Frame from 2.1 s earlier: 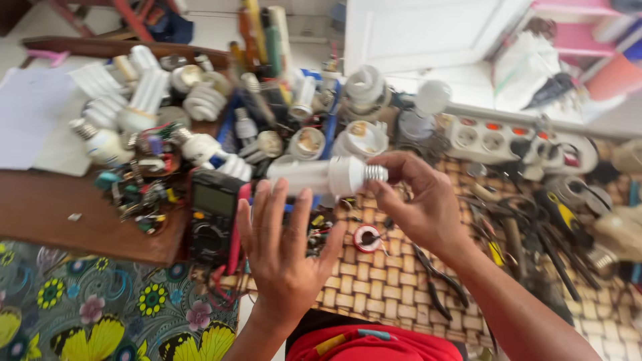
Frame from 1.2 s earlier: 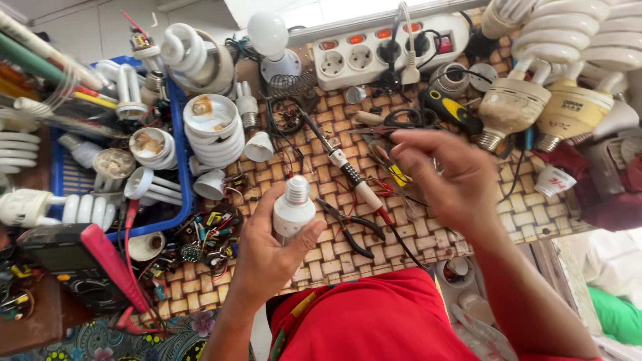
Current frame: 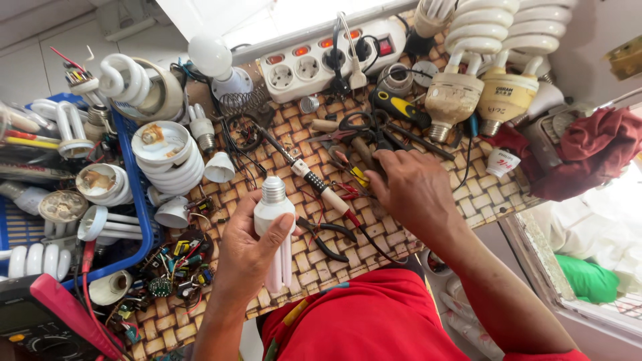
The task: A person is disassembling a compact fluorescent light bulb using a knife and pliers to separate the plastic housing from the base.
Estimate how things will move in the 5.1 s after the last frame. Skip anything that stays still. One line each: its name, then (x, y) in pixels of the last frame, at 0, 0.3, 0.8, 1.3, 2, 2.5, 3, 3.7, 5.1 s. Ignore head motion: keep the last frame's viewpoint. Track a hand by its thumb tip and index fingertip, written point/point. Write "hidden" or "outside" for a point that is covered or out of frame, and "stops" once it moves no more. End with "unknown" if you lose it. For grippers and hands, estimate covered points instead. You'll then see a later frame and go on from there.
white U-tube fluorescent bulb: (276, 233) (276, 240) (269, 249) (246, 277) (219, 292) (200, 306) (212, 297) (233, 285) (240, 269)
metal screw base of the bulb: (274, 189) (272, 194) (263, 199) (245, 232) (206, 254) (180, 271) (200, 261) (227, 248) (241, 263)
wooden-handled knife: (365, 154) (370, 154) (442, 104) (327, 185) (295, 212) (269, 246) (313, 194) (314, 192) (248, 274)
small black-handled pliers: (325, 237) (325, 237) (325, 237) (325, 237) (325, 237) (285, 230) (232, 242) stops
left hand: (289, 218)/(282, 203) (291, 220)/(287, 213) (266, 213)/(282, 207) (253, 249)/(260, 228) (211, 261)/(227, 248) (185, 282)/(204, 265) (205, 270)/(221, 256) (233, 256)/(246, 241) (255, 287)/(256, 253)
right hand: (367, 173)/(378, 158) (371, 168)/(380, 153) (426, 132)/(433, 108) (356, 193)/(368, 171) (314, 248)/(314, 212) (271, 259)/(266, 235) (325, 218)/(337, 199) (324, 209)/(327, 188) (283, 273)/(251, 253)

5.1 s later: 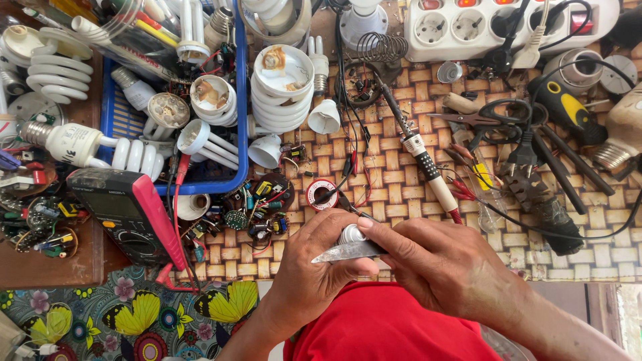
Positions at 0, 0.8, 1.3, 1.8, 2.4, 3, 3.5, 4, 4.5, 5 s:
white U-tube fluorescent bulb: (349, 241) (354, 243) (355, 256) (356, 265) (360, 255) stops
metal screw base of the bulb: (352, 235) (357, 238) (359, 250) (361, 260) (365, 251) stops
wooden-handled knife: (359, 250) (362, 254) (362, 269) (364, 282) (370, 264) stops
left hand: (371, 270)/(365, 227) (379, 274)/(369, 232) (389, 273)/(370, 242) (396, 281)/(375, 254) (386, 268)/(379, 232) (388, 276)/(376, 233) (385, 276)/(370, 232) (392, 281)/(370, 238) stops
right hand: (390, 259)/(365, 227) (397, 261)/(370, 229) (393, 271)/(371, 237) (395, 276)/(372, 248) (401, 265)/(377, 237) (400, 269)/(376, 238) stops

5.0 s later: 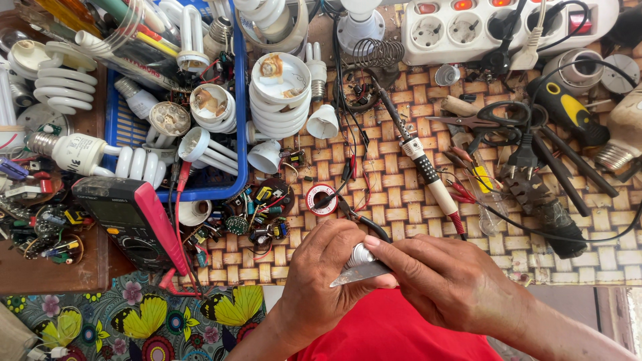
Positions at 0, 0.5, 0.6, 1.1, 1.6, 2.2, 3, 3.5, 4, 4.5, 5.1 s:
white U-tube fluorescent bulb: (358, 257) (358, 264) (359, 265) (359, 261) (363, 265) (363, 240) (396, 233) (389, 226) (391, 258) (407, 260) (401, 255)
metal screw base of the bulb: (362, 254) (363, 261) (363, 262) (362, 259) (367, 263) (365, 238) (401, 225) (392, 218) (404, 219) (428, 217) (419, 210)
wooden-handled knife: (366, 271) (366, 277) (366, 278) (363, 274) (368, 279) (362, 251) (404, 212) (405, 208) (410, 206) (442, 212) (424, 201)
left hand: (392, 282)/(368, 242) (399, 284)/(366, 246) (397, 284)/(364, 244) (389, 281)/(360, 243) (398, 280)/(368, 251) (386, 264)/(362, 224) (433, 221)/(425, 213) (426, 217)/(416, 215) (433, 214)/(428, 220) (461, 227)/(456, 204) (448, 213)/(448, 208)
right hand: (396, 277)/(371, 243) (401, 276)/(372, 245) (398, 278)/(371, 246) (388, 276)/(368, 244) (393, 281)/(375, 246) (398, 266)/(375, 230) (444, 234)/(419, 198) (431, 228)/(409, 198) (450, 228)/(422, 196) (464, 238)/(444, 198) (460, 228)/(434, 193)

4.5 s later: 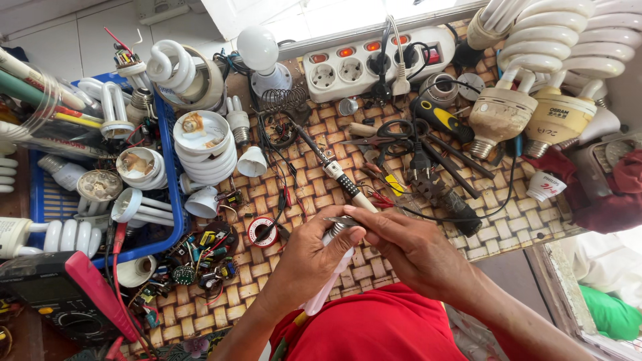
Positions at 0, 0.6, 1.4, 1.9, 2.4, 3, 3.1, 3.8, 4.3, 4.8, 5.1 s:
white U-tube fluorescent bulb: (329, 269) (325, 266) (311, 269) (314, 268) (323, 254) (340, 250) (347, 248) (351, 245) (352, 247) (348, 239) (352, 240)
metal screw base of the bulb: (339, 228) (332, 223) (307, 218) (311, 214) (328, 201) (345, 200) (352, 199) (354, 201) (347, 193) stops
wooden-handled knife: (343, 221) (333, 216) (362, 113) (368, 104) (429, 135) (411, 178) (407, 177) (435, 159) stops
long dark iron pincers: (443, 154) (443, 154) (443, 154) (443, 154) (443, 154) (443, 154) (443, 154) (443, 154) (445, 129) (443, 132) (454, 164)
black power plug with cord: (420, 163) (420, 163) (420, 163) (420, 163) (420, 163) (420, 163) (420, 163) (420, 163) (429, 154) (438, 155) (434, 161)
left hand: (360, 229)/(364, 212) (351, 220)/(358, 217) (315, 215)/(325, 222) (326, 215)/(328, 216) (338, 219)/(343, 207) (363, 230)/(357, 199) (371, 229)/(366, 201) (377, 234)/(369, 204) (361, 219)/(367, 203) (361, 215)/(361, 201) (365, 215)/(366, 198)
right hand: (371, 238)/(348, 209) (372, 231)/(342, 207) (376, 118)/(374, 103) (378, 113)/(385, 110) (439, 156)/(445, 125) (422, 202)/(428, 168) (417, 199)/(422, 171) (429, 158)/(443, 151) (448, 156)/(457, 134) (465, 156)/(460, 137) (456, 174)/(461, 164)

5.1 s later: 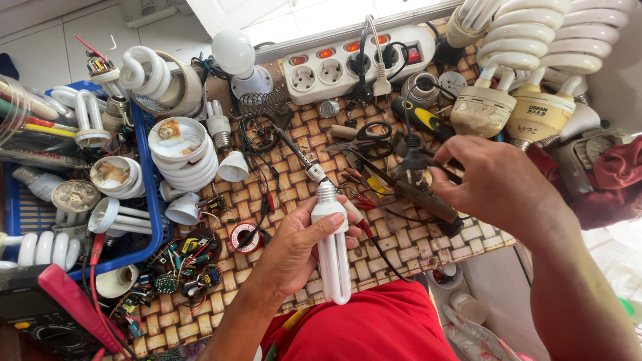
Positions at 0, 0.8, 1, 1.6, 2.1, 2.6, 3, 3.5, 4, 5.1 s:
white U-tube fluorescent bulb: (332, 243) (333, 242) (329, 240) (318, 242) (310, 238) (309, 239) (307, 243) (308, 241) (306, 234) (293, 272)
metal screw base of the bulb: (326, 191) (342, 200) (339, 213) (333, 224) (322, 219) (323, 221) (321, 217) (323, 218) (317, 214) (312, 237)
long dark iron pincers: (433, 163) (433, 187) (397, 200) (382, 189) (373, 203) (346, 225) (339, 229) (336, 230) (331, 229) (336, 238)
black power plug with cord: (414, 160) hidden hidden (432, 183) stops
left hand: (343, 217)/(346, 199) (362, 232)/(352, 209) (361, 250)/(347, 218) (342, 248)/(321, 215) (339, 247)/(313, 211) (341, 257)/(325, 213) (336, 251)/(314, 214) (339, 256)/(327, 228) (338, 246)/(321, 220) (327, 285)/(332, 265)
right hand: (436, 173)/(441, 163) (437, 216)/(443, 199) (408, 227)/(394, 221) (386, 213)/(366, 190) (380, 225)/(366, 196) (359, 232)/(345, 216) (357, 236)/(343, 222) (351, 235)/(343, 222) (347, 225)/(330, 218) (343, 226)/(340, 217)

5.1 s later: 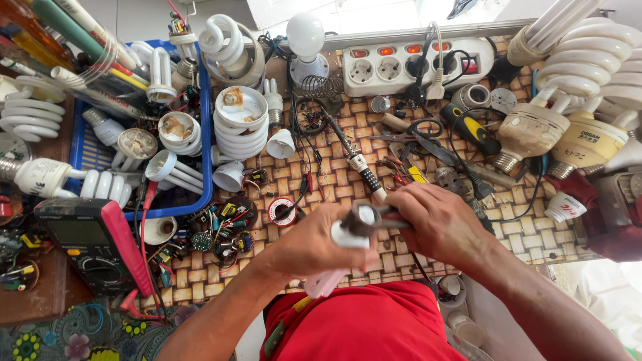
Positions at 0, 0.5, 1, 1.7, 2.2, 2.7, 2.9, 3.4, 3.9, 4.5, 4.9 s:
white U-tube fluorescent bulb: (341, 247) (355, 214) (365, 206) (355, 205) (361, 217) (356, 220) (358, 223) (359, 230) (335, 228) (353, 235) (355, 234)
metal screw base of the bulb: (363, 217) (371, 192) (381, 190) (368, 191) (378, 204) (377, 209) (381, 212) (389, 213) (449, 165) (437, 160) (437, 160)
long dark iron pincers: (386, 222) (394, 205) (454, 174) (461, 156) (468, 157) stops
left hand: (374, 263)/(378, 246) (392, 225)/(368, 192) (388, 220)/(373, 188) (374, 215)/(357, 186) (379, 227)/(368, 201) (378, 239)/(369, 215) (382, 243)/(376, 220) (388, 245)/(387, 228) (367, 251)/(353, 224) (387, 258)/(373, 226) (381, 242)/(373, 208)
right hand: (388, 214)/(386, 205) (396, 208)/(389, 183) (440, 189)/(446, 172) (455, 168)/(479, 146) (367, 213)/(367, 190) (368, 219)/(364, 200) (375, 224)/(368, 212) (384, 228)/(373, 209) (440, 183)/(447, 143) (420, 211)/(422, 198) (373, 242)/(372, 228)

